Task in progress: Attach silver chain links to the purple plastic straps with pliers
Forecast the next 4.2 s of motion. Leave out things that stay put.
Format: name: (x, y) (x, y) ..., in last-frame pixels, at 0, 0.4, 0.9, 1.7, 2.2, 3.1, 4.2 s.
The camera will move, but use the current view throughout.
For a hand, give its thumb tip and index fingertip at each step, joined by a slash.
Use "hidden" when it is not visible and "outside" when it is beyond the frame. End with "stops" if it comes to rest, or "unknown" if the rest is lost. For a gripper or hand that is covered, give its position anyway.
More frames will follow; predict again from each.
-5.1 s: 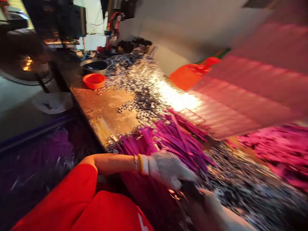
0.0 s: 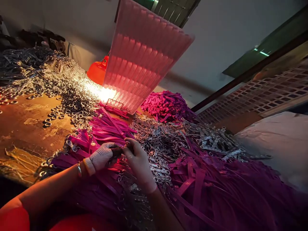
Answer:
small black pliers: (116, 151) (115, 154) (117, 147) (114, 134) (107, 132) hidden (118, 162)
silver chain link: (126, 146) (121, 152) (124, 150) (120, 132) (123, 154) (123, 154) (121, 175)
left hand: (122, 149)/(119, 155) (120, 152)/(119, 155) (121, 146)/(120, 149) (114, 134)/(117, 133) (111, 129)/(114, 129) (120, 132)/(120, 131) (123, 165)/(119, 169)
right hand: (125, 148)/(124, 141) (123, 152)/(118, 150) (124, 152)/(122, 154) (122, 131)/(120, 134) (126, 151)/(124, 154) (125, 155)/(124, 155) (127, 165)/(123, 158)

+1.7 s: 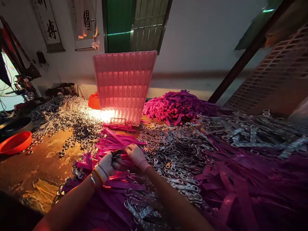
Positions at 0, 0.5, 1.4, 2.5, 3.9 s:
small black pliers: (117, 153) (109, 152) hidden (120, 183) (101, 165)
purple plastic strap: hidden hidden hidden (118, 163) (118, 181)
silver chain link: (125, 150) (129, 173) (130, 173) (127, 198) hidden
left hand: (118, 153)/(119, 151) (113, 149)/(114, 148) (125, 150)/(126, 149) (125, 186)/(122, 191) (106, 174)/(112, 175)
right hand: (126, 148)/(126, 152) (131, 170)/(131, 174) (132, 174)/(131, 174) (131, 186)/(128, 178) (156, 185)/(158, 182)

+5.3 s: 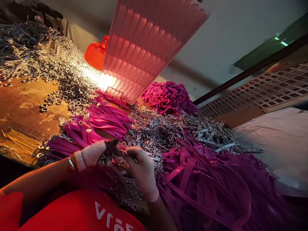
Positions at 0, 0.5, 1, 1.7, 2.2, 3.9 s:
small black pliers: (112, 147) (113, 154) (114, 152) (116, 121) hidden hidden
silver chain link: (123, 154) (124, 148) (120, 146) (119, 142) (134, 144) (115, 165)
left hand: (118, 145)/(119, 154) (121, 154)/(117, 160) (118, 154)/(116, 157) (120, 118)/(122, 122) (127, 127)/(126, 127) unknown
right hand: (126, 154)/(126, 153) (129, 156)/(125, 151) (121, 156)/(121, 157) (124, 136)/(124, 141) (137, 147)/(136, 141) (117, 160)/(122, 156)

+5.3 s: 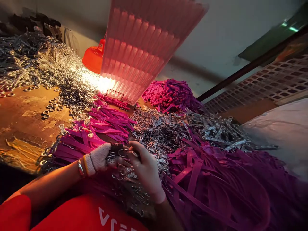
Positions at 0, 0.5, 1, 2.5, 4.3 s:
small black pliers: hidden (122, 150) (114, 147) hidden hidden
silver chain link: (124, 153) (124, 170) (122, 168) (122, 151) hidden
right hand: (130, 153)/(127, 144) (131, 149)/(128, 143) (124, 146)/(123, 139) (125, 154)/(122, 146) (144, 147)/(144, 147)

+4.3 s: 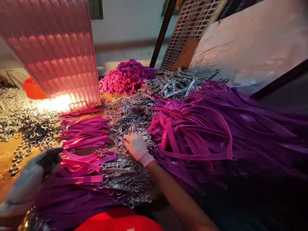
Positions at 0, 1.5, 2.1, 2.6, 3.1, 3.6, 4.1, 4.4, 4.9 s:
small black pliers: hidden (89, 173) (96, 154) (93, 158) (89, 163) (90, 169) (36, 157) (65, 166) (88, 163)
purple plastic strap: hidden hidden hidden hidden (61, 162) (64, 164) (76, 165) hidden hidden
silver chain link: hidden (97, 169) (100, 159) (110, 148) hidden hidden (104, 168) hidden hidden
right hand: (122, 143)/(123, 144) (98, 167)/(91, 164) (101, 157)/(100, 154) (113, 150)/(110, 144) (95, 157)/(93, 154) (97, 167)/(96, 161) (100, 174)/(109, 167) (123, 143)/(123, 144) (128, 138)/(126, 137)

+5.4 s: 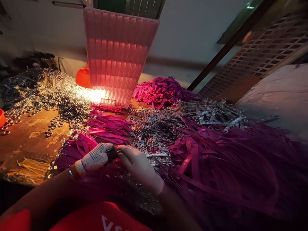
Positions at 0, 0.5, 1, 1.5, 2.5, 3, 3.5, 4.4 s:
small black pliers: (112, 154) (124, 148) (125, 133) (111, 137) (111, 152) (81, 134) (113, 148) (115, 152)
purple plastic strap: hidden hidden hidden (109, 145) (94, 141) (108, 146) hidden hidden
silver chain link: (141, 146) (132, 153) (136, 142) (118, 140) (129, 149) (134, 154) hidden hidden
silver chain link: hidden hidden hidden hidden hidden hidden (158, 149) (123, 152)
left hand: (113, 156)/(114, 159) (125, 147)/(126, 152) (126, 136)/(125, 137) (114, 136)/(116, 139) (114, 151)/(111, 156) (78, 137)/(87, 134) (119, 144)/(125, 143) (118, 154)/(119, 154)
right hand: (121, 152)/(118, 152) (130, 154)/(128, 156) (140, 143)/(135, 138) (121, 140)/(118, 135) (118, 153)/(118, 151) (136, 153)/(137, 153) (160, 149)/(157, 150) (123, 154)/(120, 154)

